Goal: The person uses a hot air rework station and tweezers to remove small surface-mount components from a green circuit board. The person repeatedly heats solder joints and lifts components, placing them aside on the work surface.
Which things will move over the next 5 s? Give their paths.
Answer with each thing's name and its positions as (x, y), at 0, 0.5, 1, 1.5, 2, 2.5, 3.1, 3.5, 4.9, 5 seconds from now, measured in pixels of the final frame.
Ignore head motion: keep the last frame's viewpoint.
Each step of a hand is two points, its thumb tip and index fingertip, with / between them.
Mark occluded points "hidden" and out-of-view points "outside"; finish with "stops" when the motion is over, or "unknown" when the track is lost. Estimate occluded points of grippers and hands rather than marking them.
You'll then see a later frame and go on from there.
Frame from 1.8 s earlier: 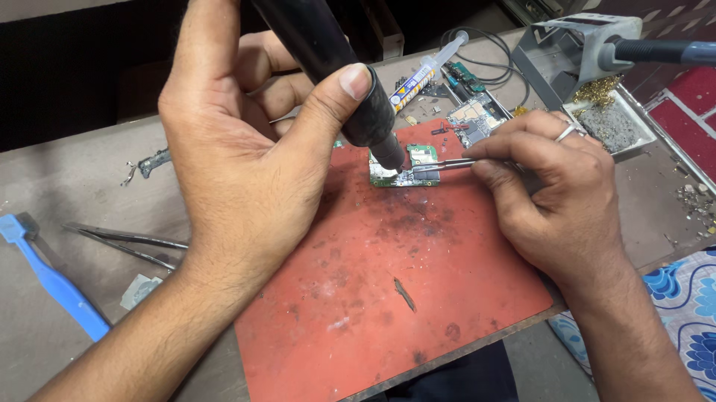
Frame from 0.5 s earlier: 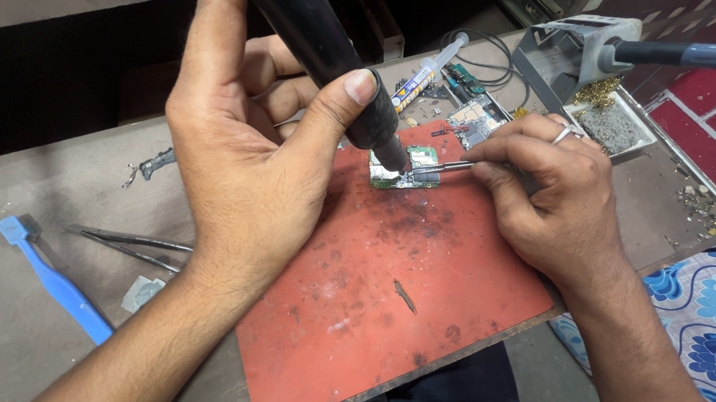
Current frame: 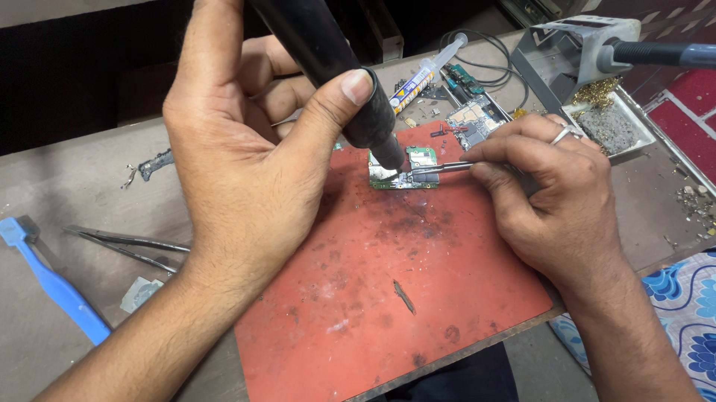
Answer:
curved metal tweezers: (461, 165) (460, 165) (461, 164) (481, 148) (485, 140) (493, 134) (483, 142) (489, 135) (460, 166) (458, 168)
right hand: (481, 165)/(475, 158) (483, 165)/(475, 158) (484, 163)/(478, 158) (504, 153)/(495, 143) (505, 142)/(501, 132) (511, 136)/(506, 128) (501, 143)/(497, 135) (510, 138)/(505, 129) (478, 165)/(473, 162) (477, 168)/(472, 165)

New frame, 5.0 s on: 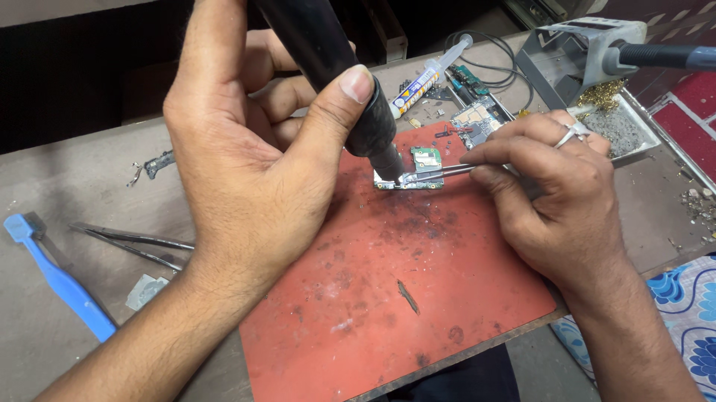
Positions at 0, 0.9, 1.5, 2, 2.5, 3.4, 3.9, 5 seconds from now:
left hand: (348, 77)/outside (354, 71)/outside (360, 76)/outside (356, 80)/outside (352, 79)/outside (363, 79)/outside (356, 80)/outside (356, 79)/outside

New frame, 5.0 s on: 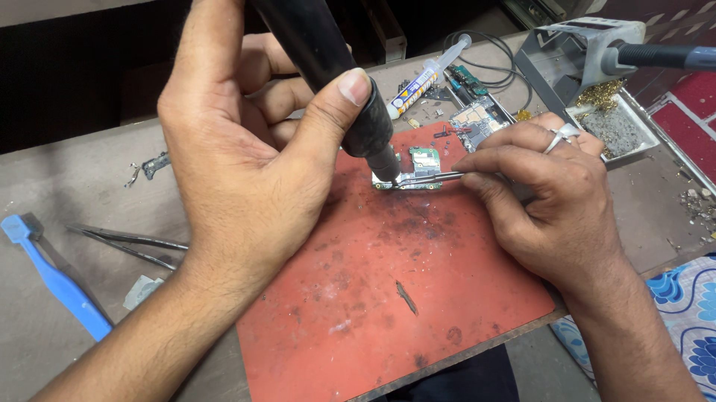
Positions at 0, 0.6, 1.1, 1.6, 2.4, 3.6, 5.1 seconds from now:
curved metal tweezers: (454, 175) (453, 176) (454, 174) (454, 175) (475, 156) (490, 143) (491, 137)
left hand: (351, 77)/outside (343, 76)/outside (347, 74)/outside (345, 78)/outside (333, 73)/outside (344, 68)/outside (345, 79)/outside
right hand: (469, 174)/(470, 170) (468, 175)/(469, 171) (470, 174)/(471, 171) (470, 175)/(469, 171) (496, 156)/(491, 153) (512, 147)/(509, 140) (507, 140)/(507, 135)

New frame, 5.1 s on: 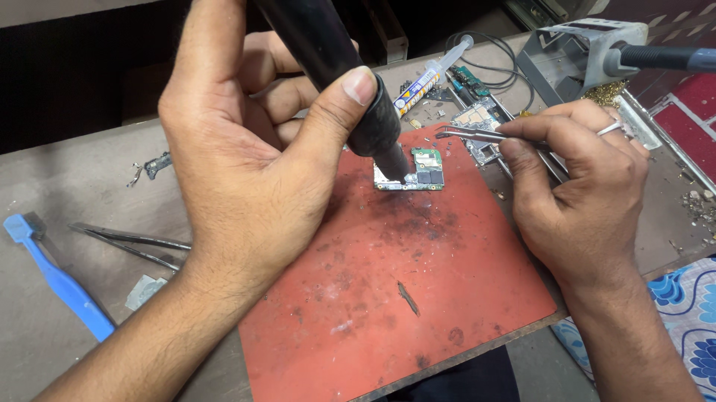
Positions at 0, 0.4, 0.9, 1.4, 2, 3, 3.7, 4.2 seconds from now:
black hot air gun: (340, 74) (343, 73) (320, 56) (320, 44) stops
curved metal tweezers: (494, 136) (495, 136) (491, 140) (486, 143) (476, 150) (458, 159) stops
left hand: (349, 77)/outside (346, 85)/outside (340, 58)/outside (340, 56)/outside (330, 44)/outside (329, 53)/outside (331, 55)/outside (337, 59)/outside
right hand: (511, 140)/(511, 134) (511, 140)/(509, 136) (508, 144)/(509, 140) (506, 147)/(506, 141) (495, 154)/(490, 148) (470, 165)/(469, 156) (476, 161)/(466, 153) (473, 166)/(464, 157)

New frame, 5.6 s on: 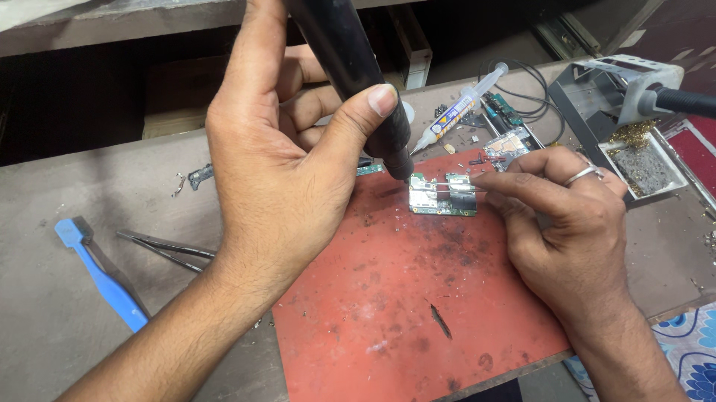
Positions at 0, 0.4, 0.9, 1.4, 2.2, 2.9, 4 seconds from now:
right hand: (500, 192)/(481, 176) (510, 197)/(479, 180) (515, 191)/(486, 178) (498, 185)/(490, 175) (500, 179)/(493, 173) stops

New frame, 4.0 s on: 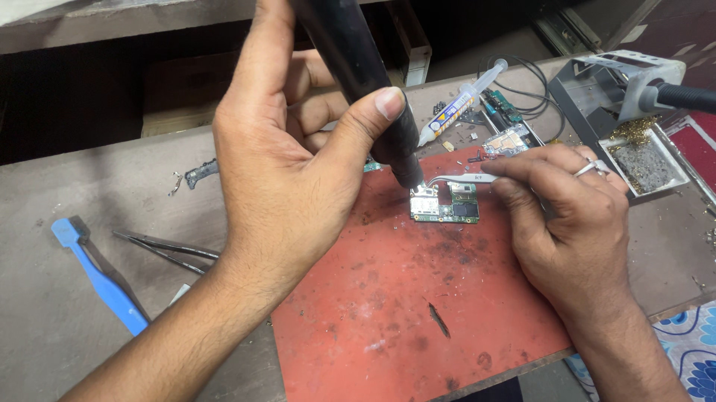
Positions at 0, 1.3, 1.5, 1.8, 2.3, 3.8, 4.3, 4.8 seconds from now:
black hot air gun: (365, 78) (363, 79) (365, 79) (366, 90) (361, 81) (349, 73) (345, 75) (348, 86)
left hand: (386, 94)/outside (387, 91)/outside (381, 93)/outside (387, 79)/outside (379, 93)/outside (369, 94)/outside (362, 95)/outside (370, 101)/outside

